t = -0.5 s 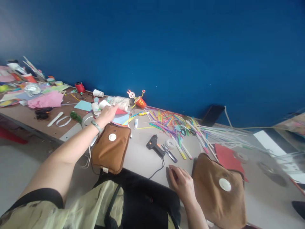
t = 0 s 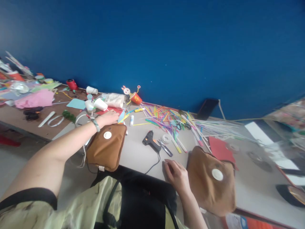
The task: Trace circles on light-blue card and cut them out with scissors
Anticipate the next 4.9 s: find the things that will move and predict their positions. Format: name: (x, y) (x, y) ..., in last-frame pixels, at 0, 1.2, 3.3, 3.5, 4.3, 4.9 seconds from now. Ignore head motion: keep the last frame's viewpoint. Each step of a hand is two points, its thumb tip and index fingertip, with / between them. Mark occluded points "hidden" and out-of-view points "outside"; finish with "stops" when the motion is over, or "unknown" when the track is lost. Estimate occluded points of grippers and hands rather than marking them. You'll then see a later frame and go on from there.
light-blue card: (77, 104) (77, 104) hidden (105, 147) (141, 144) (143, 147)
black hot glue gun: (151, 141) (151, 141) (151, 141) (150, 139) (158, 140) hidden
left hand: (118, 120)/(116, 121) (111, 110)/(109, 113) unknown
right hand: (166, 163)/(164, 162) (166, 163)/(163, 162) (164, 158)/(164, 158) (155, 151)/(157, 146) (161, 144)/(159, 140) (123, 105)/(123, 107)

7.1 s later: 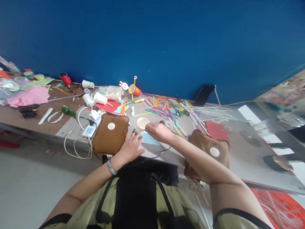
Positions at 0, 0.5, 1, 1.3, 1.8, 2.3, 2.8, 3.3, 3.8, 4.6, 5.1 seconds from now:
white pen with yellow cap: hidden hidden hidden hidden hidden hidden hidden hidden hidden (184, 116) (144, 107)
left hand: (144, 148)/(143, 136) (141, 152)/(139, 142) (140, 152)/(139, 143) (141, 152)/(140, 142) (141, 152)/(140, 141) (137, 145)/(138, 139) (141, 135)/(139, 136) (140, 134)/(138, 138) (141, 134)/(137, 137) (142, 134)/(138, 138) (144, 135)/(142, 136)
right hand: (146, 129)/(147, 130) (146, 134)/(147, 137) (148, 124)/(150, 128) (148, 127)/(148, 129) (144, 133)/(144, 137) (144, 134)/(143, 136) (146, 135)/(144, 129) (172, 126)/(171, 125) (178, 130)/(179, 131) (183, 116)/(184, 115) (141, 106)/(145, 109)

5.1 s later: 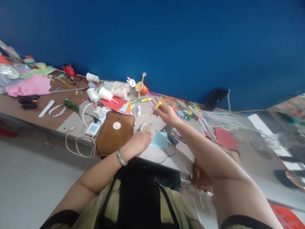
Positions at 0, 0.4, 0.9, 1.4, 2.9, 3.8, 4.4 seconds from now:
white pen with yellow cap: (156, 109) (139, 116) (138, 119) (142, 118) (163, 135) (148, 156) (143, 151)
right hand: (152, 107)/(154, 110) (137, 112)/(141, 116) (136, 116)/(140, 119) (140, 114)/(143, 117) (163, 135)/(162, 135) (149, 156)/(145, 155) (145, 151)/(141, 150)

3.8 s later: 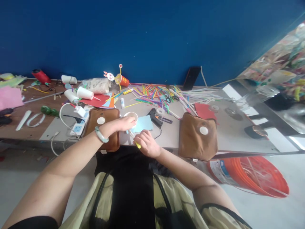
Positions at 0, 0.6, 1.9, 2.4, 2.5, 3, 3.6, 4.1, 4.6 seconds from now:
white pen with yellow cap: (135, 141) (131, 138) (139, 139) (132, 136) (134, 137) (145, 132) (144, 123) (141, 137) (133, 137)
right hand: (136, 141)/(132, 141) (132, 137)/(128, 137) (141, 141)/(136, 141) (133, 136)/(128, 136) (135, 136)/(130, 135) (146, 134)/(144, 132) (145, 124)/(143, 123) (143, 139)/(138, 139) (135, 137)/(129, 136)

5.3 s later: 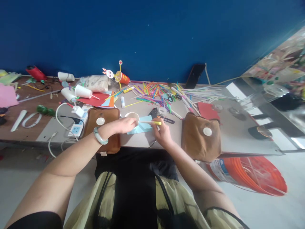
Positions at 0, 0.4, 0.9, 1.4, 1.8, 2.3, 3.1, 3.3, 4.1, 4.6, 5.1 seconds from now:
white paper cup: (132, 118) (132, 119) (129, 117) (124, 109) (128, 119) (128, 120) (126, 116) (126, 116) (129, 119) stops
white pen with yellow cap: (152, 123) (149, 127) (150, 140) (150, 140) (153, 131) (156, 126) (150, 129) (148, 130) (150, 127) (145, 110) (145, 118)
left hand: (138, 123)/(133, 128) (138, 123)/(133, 127) (132, 115)/(127, 120) (125, 106)/(121, 113) (132, 120)/(127, 125) (132, 124)/(127, 129) (126, 120)/(120, 123) (126, 121)/(120, 123) (131, 125)/(128, 129) stops
right hand: (152, 123)/(150, 123) (151, 127)/(150, 127) (149, 125)/(144, 126) (147, 126)/(143, 127) (157, 118)/(153, 125) (158, 117)/(157, 122) (148, 131)/(143, 127) (146, 136)/(140, 127) (146, 127)/(141, 122) (138, 113)/(140, 115) (140, 121)/(140, 121)

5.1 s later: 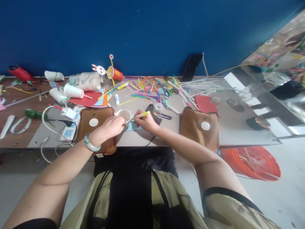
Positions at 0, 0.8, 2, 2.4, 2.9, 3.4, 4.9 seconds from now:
white pen with yellow cap: (140, 116) (142, 121) (130, 137) (129, 139) (131, 139) (138, 137) (140, 133)
right hand: (136, 119)/(135, 120) (136, 122)/(136, 124) (129, 136)/(125, 134) (129, 135)/(125, 135) (130, 135)/(127, 135) (133, 134)/(132, 135) (134, 130)/(134, 129)

